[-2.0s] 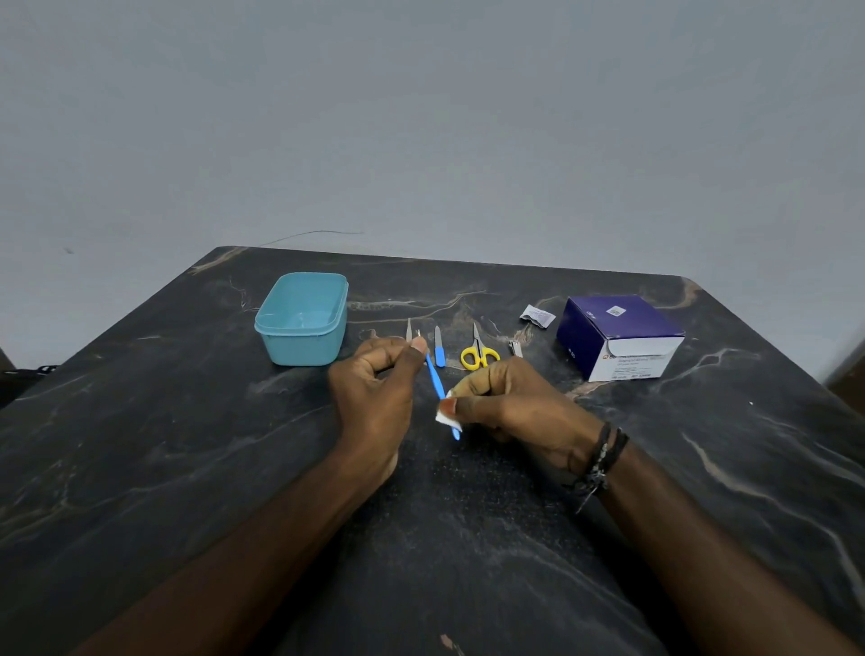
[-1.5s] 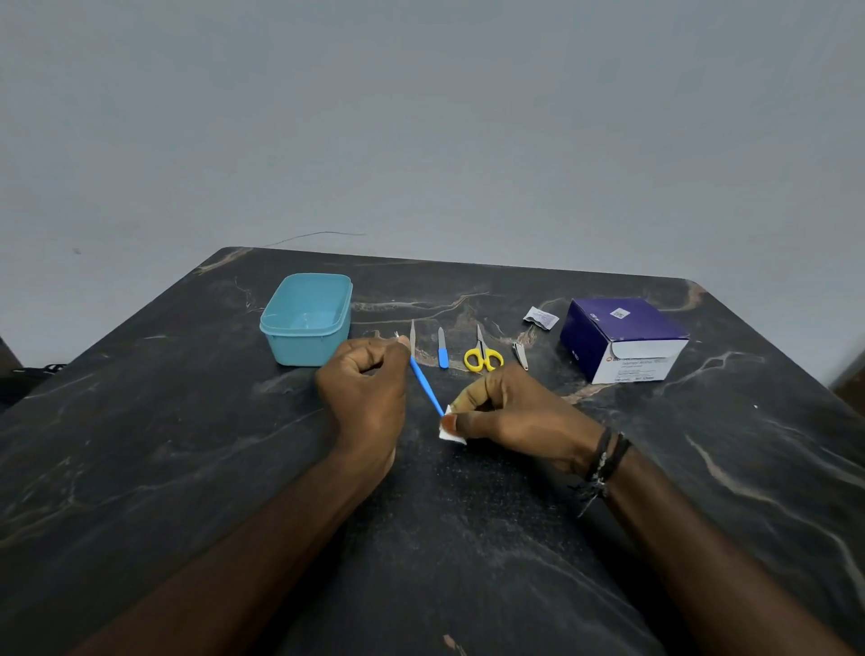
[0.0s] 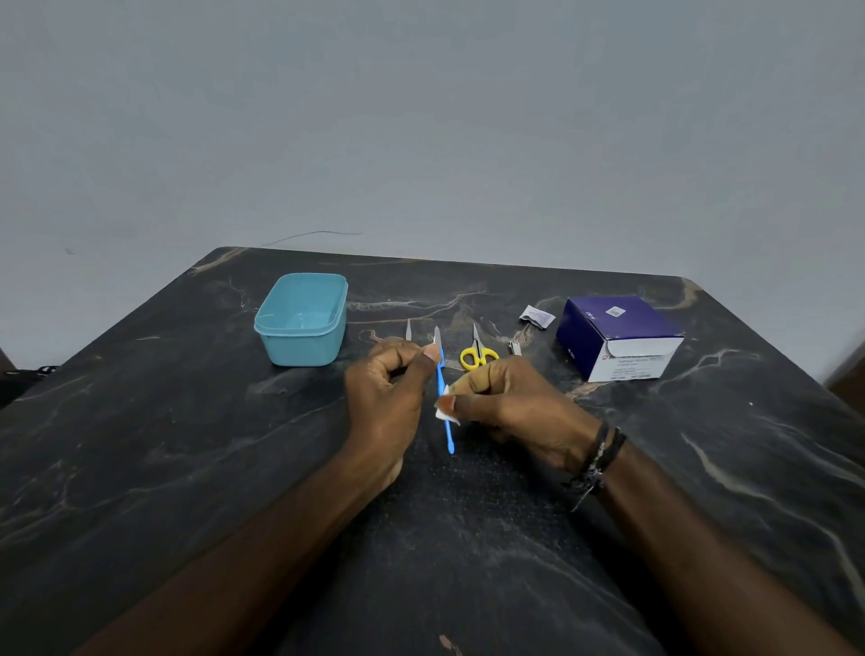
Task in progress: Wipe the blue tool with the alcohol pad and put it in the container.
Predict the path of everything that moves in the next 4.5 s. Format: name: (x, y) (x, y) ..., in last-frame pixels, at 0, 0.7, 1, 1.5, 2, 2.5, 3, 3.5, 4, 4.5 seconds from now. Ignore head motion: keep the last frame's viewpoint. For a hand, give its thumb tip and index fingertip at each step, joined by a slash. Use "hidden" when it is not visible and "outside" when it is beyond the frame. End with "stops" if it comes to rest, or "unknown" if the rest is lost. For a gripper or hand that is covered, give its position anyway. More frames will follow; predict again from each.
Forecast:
long blue cuticle pusher: (443, 398) (412, 388) (449, 402) (473, 367) (475, 368) (478, 367) (483, 372) stops
white alcohol pad: (446, 410) (432, 434) (446, 398) (469, 358) (476, 346) (484, 338) (497, 327) (501, 324) (504, 322) (520, 315)
left hand: (431, 349)/(434, 364) (392, 349)/(394, 365) (433, 351)/(437, 367) (475, 388)/(468, 382) (471, 388)/(474, 386) stops
right hand: (436, 403)/(437, 415) (426, 424)/(431, 439) (444, 390)/(442, 404) (475, 349)/(470, 373) (480, 338)/(473, 352) (483, 331)/(477, 342) (498, 321)/(492, 324) (501, 319)/(496, 320) (504, 318)/(499, 322) (523, 309)/(514, 308)

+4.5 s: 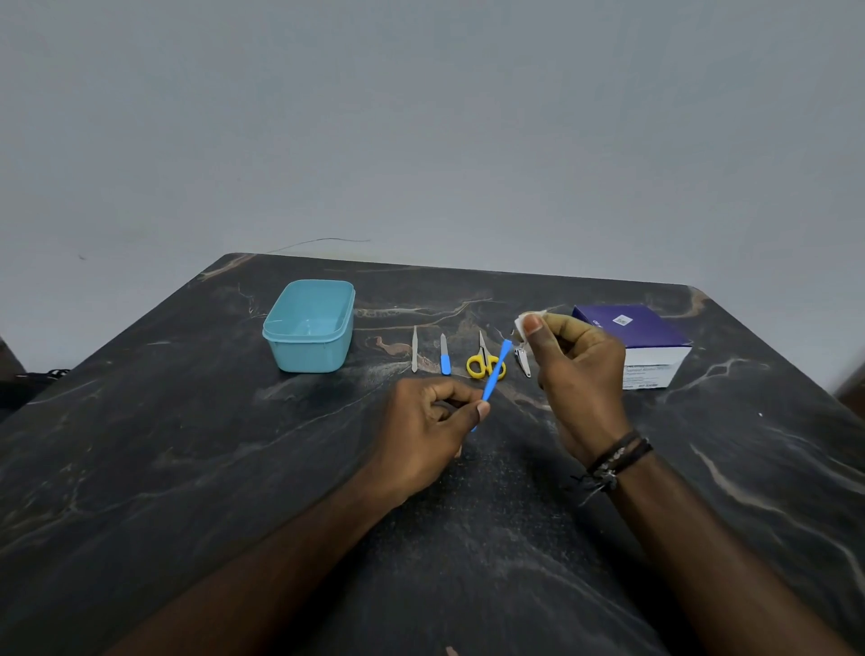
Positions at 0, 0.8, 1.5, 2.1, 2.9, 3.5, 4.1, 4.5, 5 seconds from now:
white alcohol pad: (527, 323) (493, 344) stops
right hand: (530, 318)/(521, 317) (494, 339)/(489, 343) (490, 343)/(483, 352) (489, 343)/(483, 353) (496, 337)/(490, 337) (491, 342)/(487, 342) (485, 346)/(480, 350) (487, 342)/(485, 343) (489, 340)/(485, 343)

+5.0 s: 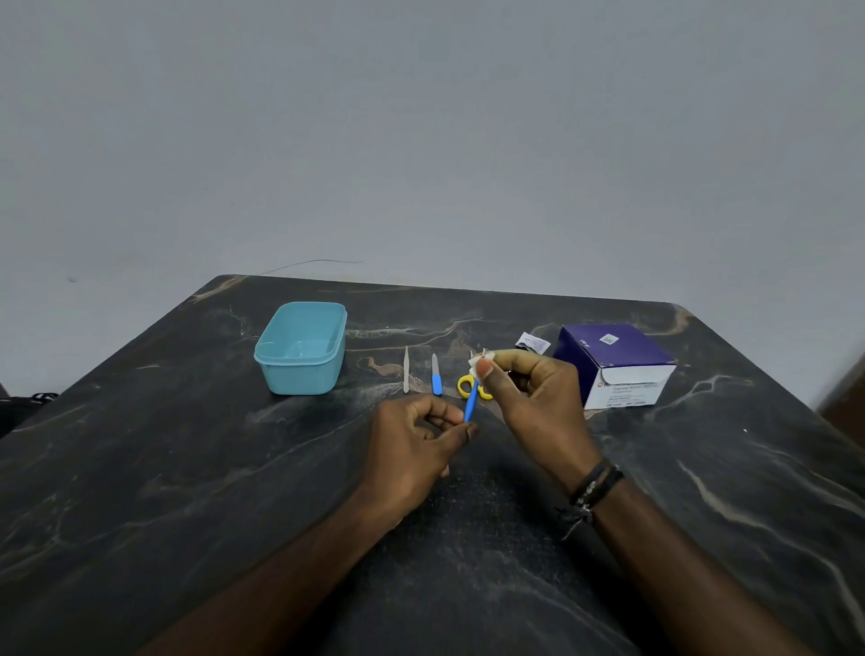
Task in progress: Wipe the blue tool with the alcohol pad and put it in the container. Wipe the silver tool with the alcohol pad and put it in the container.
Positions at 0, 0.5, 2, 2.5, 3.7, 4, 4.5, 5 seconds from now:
long blue cuticle pusher: (472, 400) (472, 400) (439, 398) (386, 360) hidden hidden hidden hidden
white alcohol pad: (480, 364) (481, 362) (436, 431) (431, 433) (442, 409) (450, 400) (467, 388) (471, 384)
silver tweezers: (406, 371) (406, 371) (406, 371) (406, 371) (406, 371) (406, 371) (417, 358) (429, 344)
left hand: (473, 422)/(463, 417) (472, 422)/(461, 419) (436, 375)/(441, 386) (374, 337)/(386, 350) (312, 348)/(287, 322) (383, 284)/(379, 283) (408, 363)/(400, 359) (427, 345)/(423, 358)
right hand: (479, 361)/(475, 363) (480, 361)/(475, 365) (431, 421)/(433, 430) (425, 428)/(430, 439) (440, 403)/(443, 417) (449, 391)/(450, 406) (467, 380)/(466, 391) (472, 376)/(470, 392)

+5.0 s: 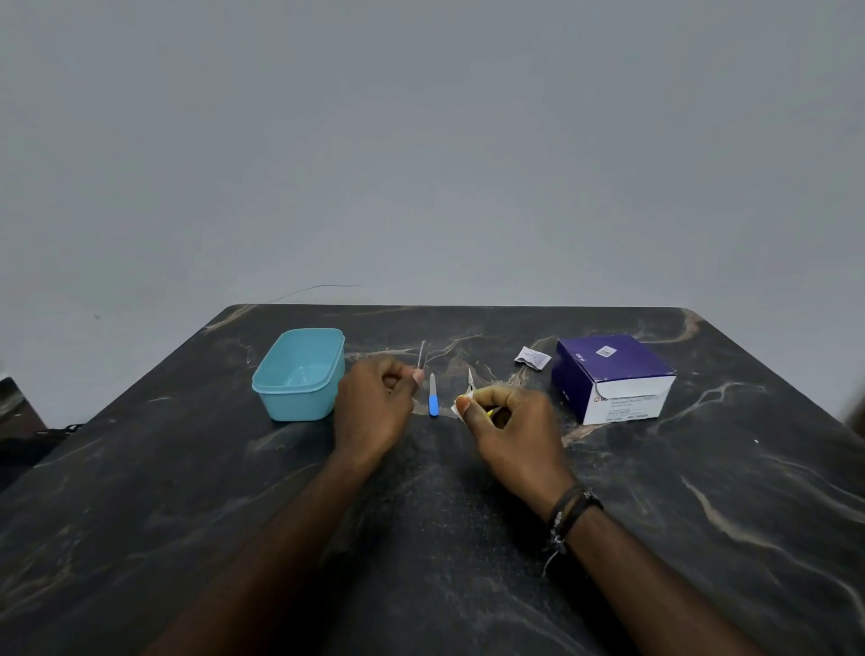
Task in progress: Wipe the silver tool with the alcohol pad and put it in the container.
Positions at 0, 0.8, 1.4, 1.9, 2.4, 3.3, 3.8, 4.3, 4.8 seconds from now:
white alcohol pad: (459, 404) (485, 375) (475, 379) (465, 392) (470, 388) (470, 390) (463, 396) (466, 393) (475, 386)
silver tweezers: (419, 365) (448, 409) (453, 413) (454, 421) (459, 415) stops
left hand: (418, 367)/(415, 380) (450, 422)/(456, 412) (451, 424)/(460, 415) (453, 426)/(462, 417) (461, 436)/(467, 426) (465, 444)/(466, 423) (462, 438)/(459, 418) (462, 440)/(457, 424) (467, 446)/(461, 425)
right hand: (460, 397)/(458, 413) (491, 371)/(481, 369) (479, 376)/(470, 373) (468, 387)/(462, 388) (469, 384)/(466, 389) (469, 387)/(467, 389) (463, 392)/(460, 394) (466, 389)/(464, 391) (476, 380)/(469, 389)

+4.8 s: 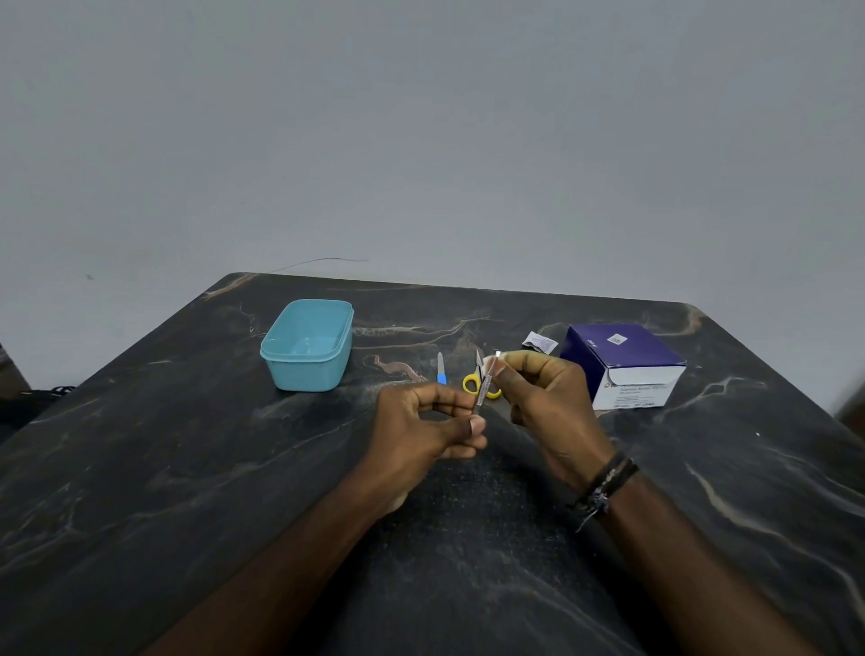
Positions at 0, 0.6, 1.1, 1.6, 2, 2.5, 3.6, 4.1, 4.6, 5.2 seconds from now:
white alcohol pad: (492, 365) (488, 372) (480, 375) (475, 380) (477, 381) (472, 382) (500, 352) (500, 353) (488, 361) (487, 364)
silver tweezers: (484, 388) (481, 383) (476, 374) (472, 370) (472, 369) (468, 371) (477, 376) (480, 380) stops
left hand: (482, 424)/(476, 403) (477, 418)/(473, 403) (471, 405)/(475, 395) (468, 405)/(472, 399) (467, 404)/(474, 400) (467, 407)/(473, 406) (472, 409)/(470, 400) stops
right hand: (494, 359)/(485, 368) (489, 367)/(481, 373) (482, 369)/(477, 373) (474, 377)/(468, 379) (472, 381)/(466, 383) (465, 385)/(462, 381) (507, 352)/(498, 349) (501, 350)/(494, 350) (491, 358)/(482, 359) (488, 360)/(480, 360)

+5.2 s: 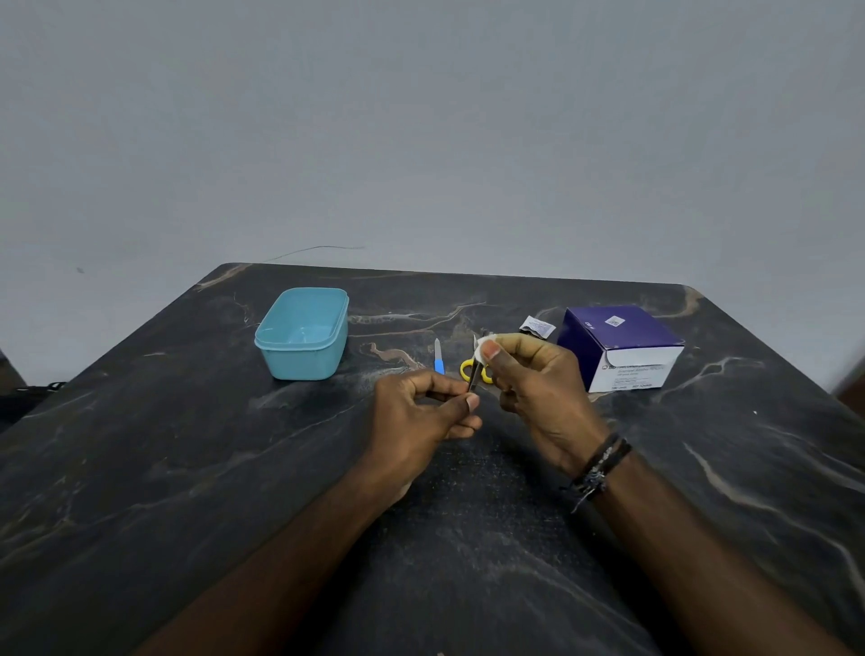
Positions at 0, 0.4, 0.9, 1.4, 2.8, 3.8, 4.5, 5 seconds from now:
white alcohol pad: (484, 348) (479, 353) (476, 355) (471, 360) (487, 347) (511, 336) (467, 385) (484, 358)
silver tweezers: (477, 371) (475, 368) (473, 365) (471, 363) (478, 368) (484, 365) (443, 369) (441, 385)
left hand: (474, 398)/(467, 390) (473, 396)/(466, 387) (470, 393)/(462, 385) (469, 390)/(461, 384) (475, 392)/(467, 387) (468, 385)/(466, 379) (421, 343)/(425, 345) (437, 359)/(448, 349)
right hand: (485, 343)/(477, 344) (480, 349)/(472, 352) (477, 351)/(472, 353) (473, 356)/(469, 357) (487, 342)/(483, 344) (509, 331)/(499, 337) (464, 379)/(463, 380) (485, 351)/(477, 359)

